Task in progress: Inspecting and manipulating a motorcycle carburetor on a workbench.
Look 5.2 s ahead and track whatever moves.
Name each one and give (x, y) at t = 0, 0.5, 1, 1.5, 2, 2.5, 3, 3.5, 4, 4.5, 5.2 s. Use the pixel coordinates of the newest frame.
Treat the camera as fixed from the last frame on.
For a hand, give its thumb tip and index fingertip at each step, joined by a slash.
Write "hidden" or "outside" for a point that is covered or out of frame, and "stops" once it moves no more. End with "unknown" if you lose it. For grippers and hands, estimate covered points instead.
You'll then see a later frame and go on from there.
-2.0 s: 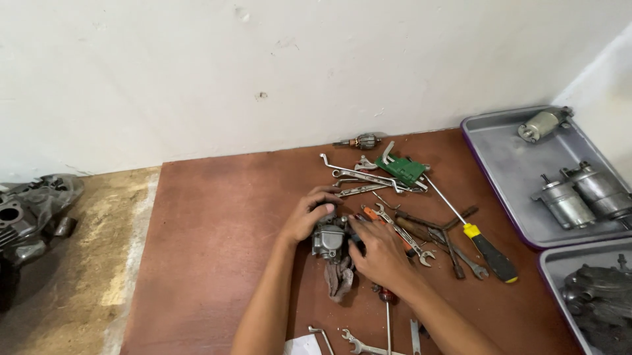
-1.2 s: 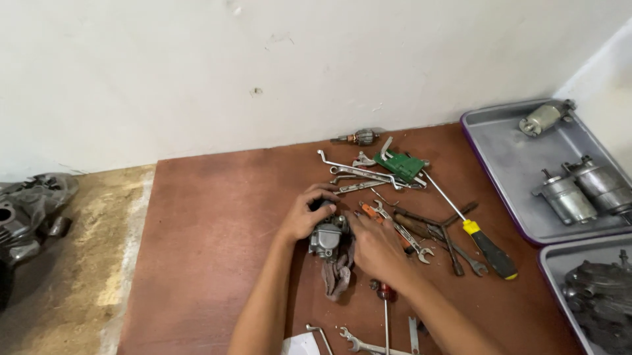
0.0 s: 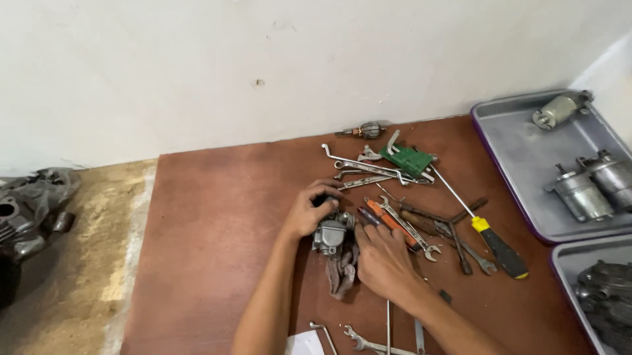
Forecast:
long screwdriver with black and red handle: (388, 305) (388, 305) (388, 305) (388, 305) (388, 305) (388, 305) (396, 295) (407, 246) (407, 224) stops
left hand: (334, 207)/(340, 198) (336, 204)/(341, 197) (333, 200)/(339, 194) stops
right hand: (367, 250)/(362, 228) (361, 237)/(361, 224) (359, 227)/(360, 220) (352, 219)/(354, 217) (358, 210)/(358, 206) (357, 211)/(354, 208) (376, 237)/(384, 235) (383, 201)/(390, 197) (377, 192)/(380, 189) (353, 219)/(350, 208) (364, 237)/(351, 212)

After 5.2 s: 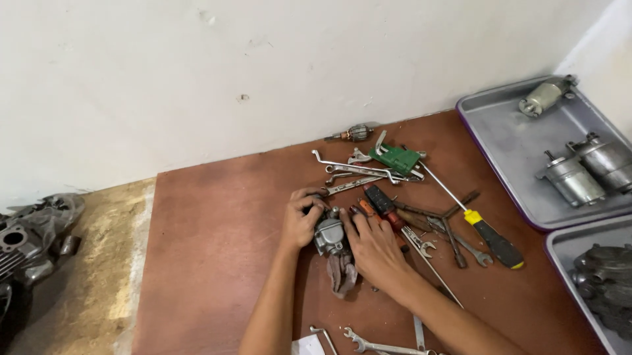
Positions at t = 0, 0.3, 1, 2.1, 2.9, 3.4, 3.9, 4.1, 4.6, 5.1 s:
right hand: (360, 240)/(345, 217) (361, 244)/(344, 212) (359, 244)/(346, 211) (364, 245)/(344, 207) (361, 252)/(343, 212) (358, 245)/(340, 205) (361, 241)/(342, 202) (361, 250)/(344, 214) (364, 240)/(341, 207) (362, 217)/(350, 206)

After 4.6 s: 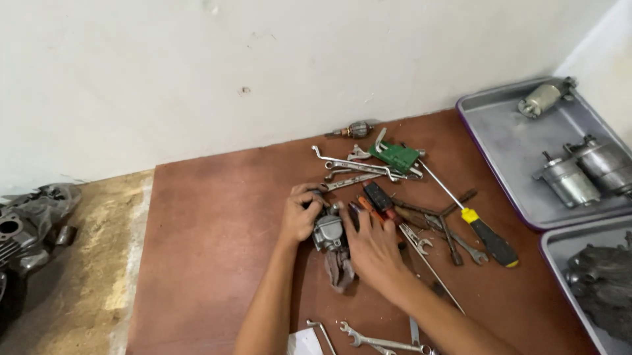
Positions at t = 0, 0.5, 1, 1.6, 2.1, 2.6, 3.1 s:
right hand: (364, 237)/(341, 204) (362, 215)/(351, 204) (353, 223)/(351, 206) (353, 227)/(345, 210) (350, 217)/(350, 207) (346, 216)/(344, 215) (344, 204)/(342, 214)

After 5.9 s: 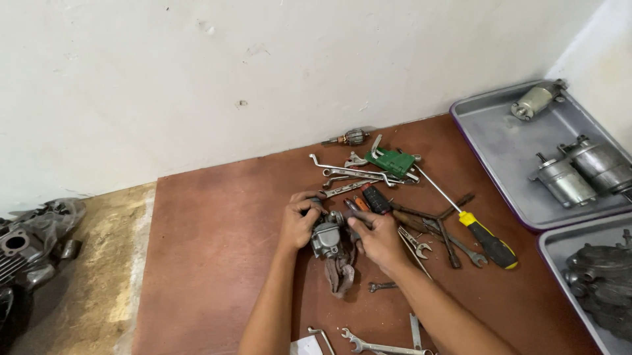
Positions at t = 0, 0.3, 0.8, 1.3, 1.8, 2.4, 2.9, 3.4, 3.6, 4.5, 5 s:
right hand: (353, 221)/(350, 218) (347, 223)/(345, 218) (343, 221)/(341, 223) (344, 221)/(343, 226) (343, 218)/(341, 224) (343, 220)/(341, 227) (343, 218)/(341, 224) (344, 222)/(340, 227) (345, 217)/(341, 224) (358, 220)/(354, 209) (347, 223)/(344, 211)

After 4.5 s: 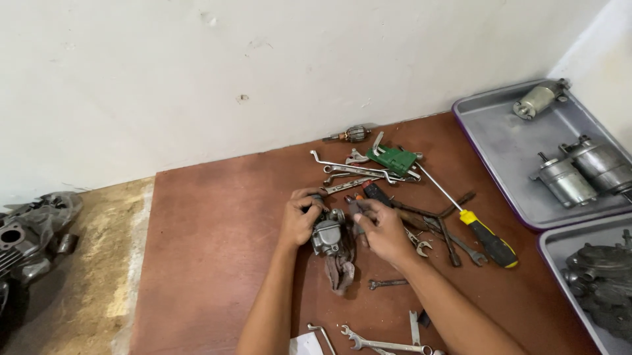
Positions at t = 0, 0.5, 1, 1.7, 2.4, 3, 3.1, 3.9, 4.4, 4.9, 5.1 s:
left hand: (321, 207)/(328, 212) (321, 208)/(329, 212) (321, 208)/(329, 212) (321, 207)/(328, 212) (319, 207)/(326, 211) (319, 208)/(326, 211) (319, 207)/(326, 210) (321, 206)/(328, 211) (322, 206)/(327, 210) (307, 195)/(334, 197) (326, 211)/(335, 199)
right hand: (358, 217)/(354, 207) (346, 220)/(344, 208) (353, 230)/(342, 211) (354, 239)/(339, 211) (359, 259)/(347, 210) (359, 256)/(350, 208) (362, 256)/(349, 209) (364, 248)/(345, 207) (364, 251)/(346, 211) (362, 248)/(344, 207) (360, 247)/(344, 206)

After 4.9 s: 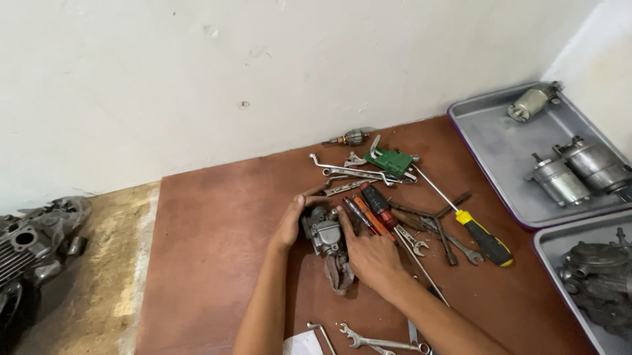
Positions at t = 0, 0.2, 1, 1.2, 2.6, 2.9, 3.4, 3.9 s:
left hand: (305, 198)/(332, 199) (324, 212)/(333, 201) (325, 215)/(331, 211) (324, 217)/(330, 210) (327, 218)/(324, 214) stops
right hand: (360, 249)/(342, 209) (358, 248)/(342, 208) (360, 250)/(348, 209) (362, 255)/(348, 211) (353, 229)/(342, 215) (355, 230)/(344, 221) (357, 249)/(345, 220) (358, 243)/(341, 211)

